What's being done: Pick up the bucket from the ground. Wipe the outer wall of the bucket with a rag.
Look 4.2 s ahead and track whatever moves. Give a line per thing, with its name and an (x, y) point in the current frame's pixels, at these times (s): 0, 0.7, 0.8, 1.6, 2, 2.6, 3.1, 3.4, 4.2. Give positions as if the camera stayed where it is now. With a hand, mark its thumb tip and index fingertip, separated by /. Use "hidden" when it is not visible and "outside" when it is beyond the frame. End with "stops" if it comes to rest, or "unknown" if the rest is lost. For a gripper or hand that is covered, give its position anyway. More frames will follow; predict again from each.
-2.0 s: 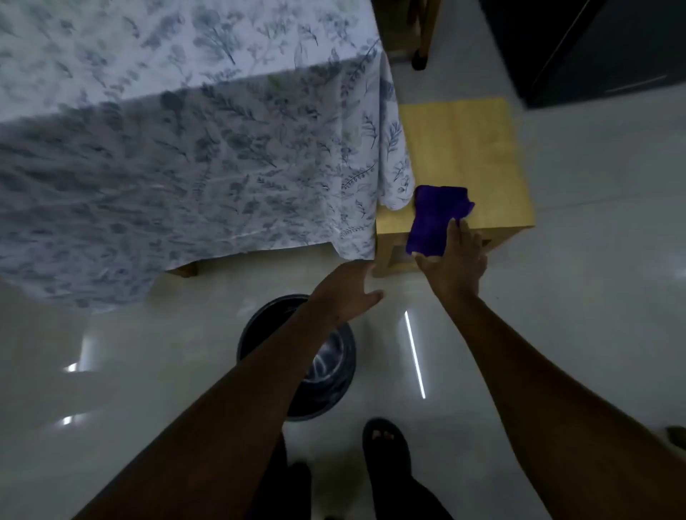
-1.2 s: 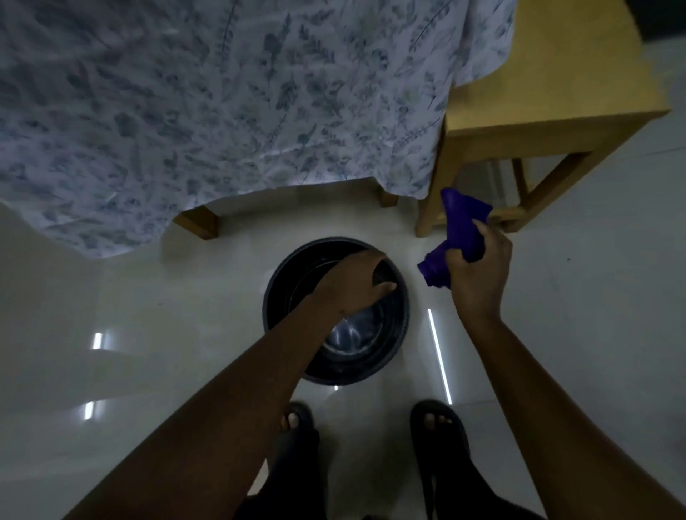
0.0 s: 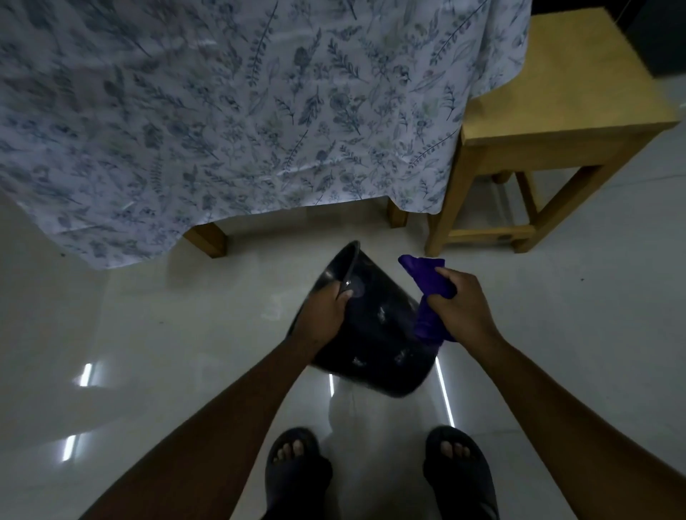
black plastic bucket: (367, 324) (368, 345) (368, 345) (367, 343) (367, 350) (364, 348) (367, 346) (368, 341) (362, 348)
purple rag: (431, 297) (390, 322) (404, 327) (402, 324) (386, 334) (399, 325) (394, 320) (387, 354) (401, 342)
left hand: (349, 289)/(346, 296) (342, 300)/(335, 308) (341, 298)/(334, 308) (336, 300)/(330, 313) (337, 297)/(331, 311) (334, 291)/(331, 310) (342, 303)/(339, 304) (339, 280)/(335, 293) (333, 286)/(330, 297)
right hand: (426, 297)/(433, 270) (373, 313)/(383, 287) (385, 314)/(396, 292) (386, 305)/(388, 286) (364, 322)/(363, 298) (386, 295)/(389, 281) (375, 294)/(378, 278) (365, 358)/(366, 325) (380, 333)/(387, 309)

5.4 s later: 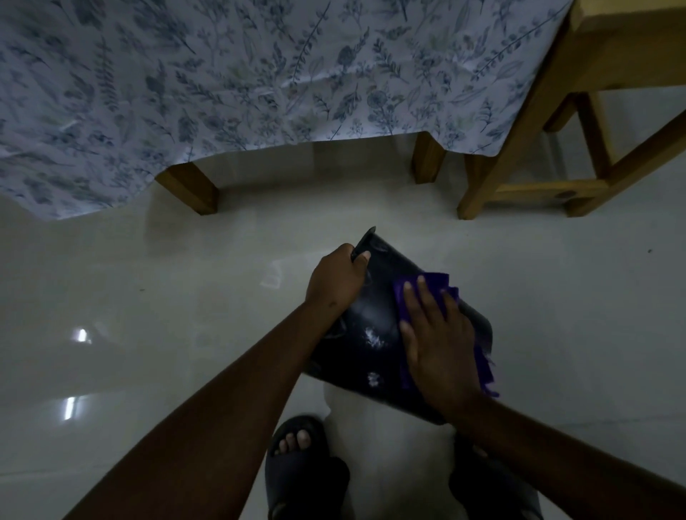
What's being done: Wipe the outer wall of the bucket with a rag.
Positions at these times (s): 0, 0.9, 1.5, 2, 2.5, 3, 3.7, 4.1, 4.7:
black plastic bucket: (392, 330) (399, 323) (399, 324) (398, 325) (402, 317) (406, 313) (406, 315) (399, 310) (399, 316)
purple rag: (438, 335) (439, 329) (427, 317) (424, 301) (439, 292) (445, 293) (443, 323) (450, 307) (435, 308)
left hand: (363, 253)/(356, 268) (367, 245)/(361, 266) (366, 244)/(361, 264) (367, 244)/(363, 264) (360, 268)/(358, 281) (374, 239)/(369, 261) (374, 241)/(367, 261) (362, 238)/(355, 262) (367, 236)/(359, 259)
right hand: (404, 320)/(409, 285) (406, 324)/(406, 289) (397, 298)/(393, 267) (407, 271)/(406, 246) (421, 262)/(422, 240) (435, 265)/(440, 240) (412, 308)/(418, 272) (417, 296)/(424, 261) (410, 284)/(411, 252)

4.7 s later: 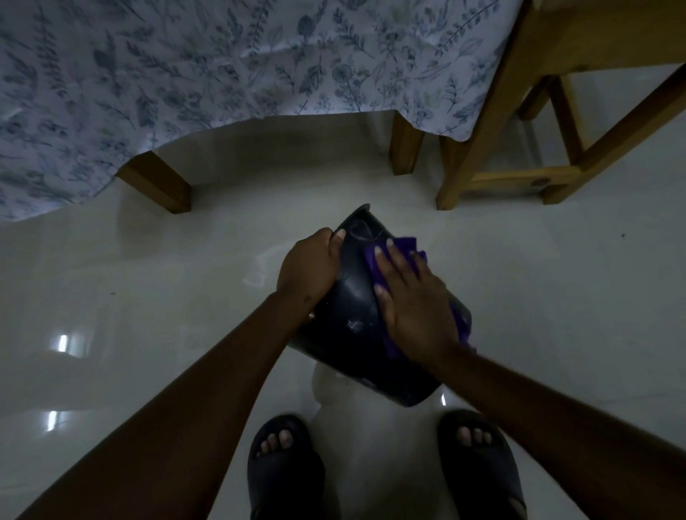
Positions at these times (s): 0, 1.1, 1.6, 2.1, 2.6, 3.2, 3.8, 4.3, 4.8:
black plastic bucket: (375, 309) (369, 313) (367, 315) (366, 320) (366, 321) (369, 312) (368, 318) (365, 316) (369, 304)
purple rag: (412, 299) (415, 289) (420, 295) (414, 303) (404, 292) (415, 286) (417, 319) (413, 312) (409, 289)
left hand: (339, 227)/(333, 252) (335, 234)/(330, 255) (333, 237)/(327, 258) (329, 239)/(325, 262) (332, 237)/(326, 260) (326, 245)/(318, 268) (333, 230)/(326, 255) (340, 233)/(334, 250) (336, 235)/(332, 253)
right hand: (385, 275)/(386, 243) (399, 258)/(401, 234) (409, 263)/(408, 247) (404, 261)/(407, 247) (393, 260)/(396, 240) (403, 264)/(405, 239) (377, 309)/(381, 271) (381, 302)/(384, 266) (385, 275)/(383, 243)

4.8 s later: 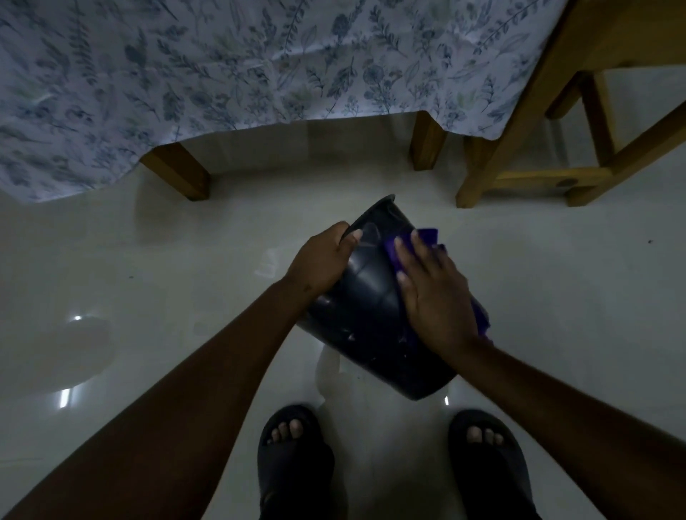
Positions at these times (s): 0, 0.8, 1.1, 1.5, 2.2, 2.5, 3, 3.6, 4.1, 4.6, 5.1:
black plastic bucket: (388, 300) (395, 298) (385, 307) (393, 302) (398, 292) (399, 291) (401, 291) (393, 299) (400, 294) (398, 297) (405, 272)
purple rag: (430, 286) (421, 311) (429, 284) (434, 302) (448, 304) (443, 275) (441, 271) (438, 316) (427, 318) (428, 315) (434, 299)
left hand: (359, 229)/(353, 247) (367, 220)/(361, 238) (349, 253)/(348, 266) (368, 223)/(360, 242) (358, 229)/(351, 248) (361, 226)/(356, 246) (365, 219)/(360, 238) (362, 227)/(356, 245) (371, 221)/(362, 239) (374, 224)/(368, 239) (367, 218)/(367, 227)
right hand: (406, 272)/(405, 239) (389, 302)/(385, 263) (413, 256)/(415, 230) (399, 298)/(397, 262) (409, 310)/(409, 269) (416, 255)/(420, 223) (423, 245)/(427, 219) (403, 322)/(397, 282) (392, 340)/(379, 298) (393, 319)/(388, 278) (398, 318)/(383, 281)

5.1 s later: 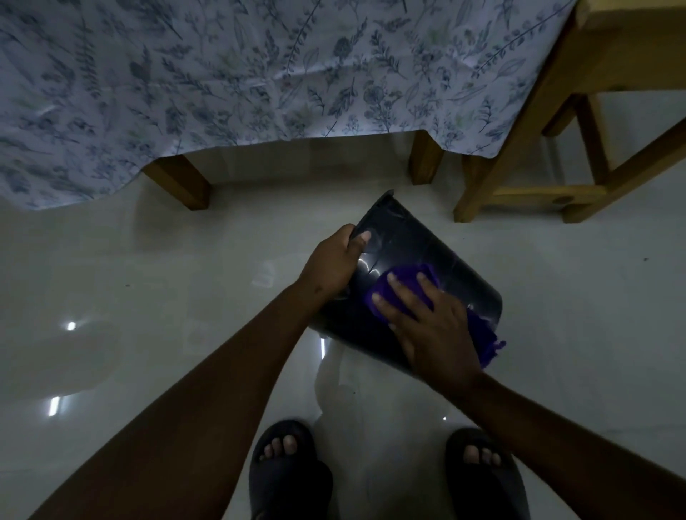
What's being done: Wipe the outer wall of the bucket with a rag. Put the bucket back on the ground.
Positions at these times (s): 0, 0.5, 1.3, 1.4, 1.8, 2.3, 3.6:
black plastic bucket: (402, 287) (406, 287) (391, 306) (387, 307) (354, 269) (366, 275) (517, 60)
purple rag: (431, 314) (437, 308) (426, 296) (439, 298) (463, 300) (483, 309) outside
left hand: (365, 231)/(365, 241) (365, 224)/(364, 238) (349, 231)/(346, 245) (350, 238)/(349, 254) (394, 291)/(376, 289) (390, 369)/(393, 355) outside
right hand: (395, 332)/(380, 294) (401, 308)/(398, 270) (415, 280)/(402, 245) (432, 260)/(423, 235) (476, 270)/(481, 233) (492, 299)/(493, 250) outside

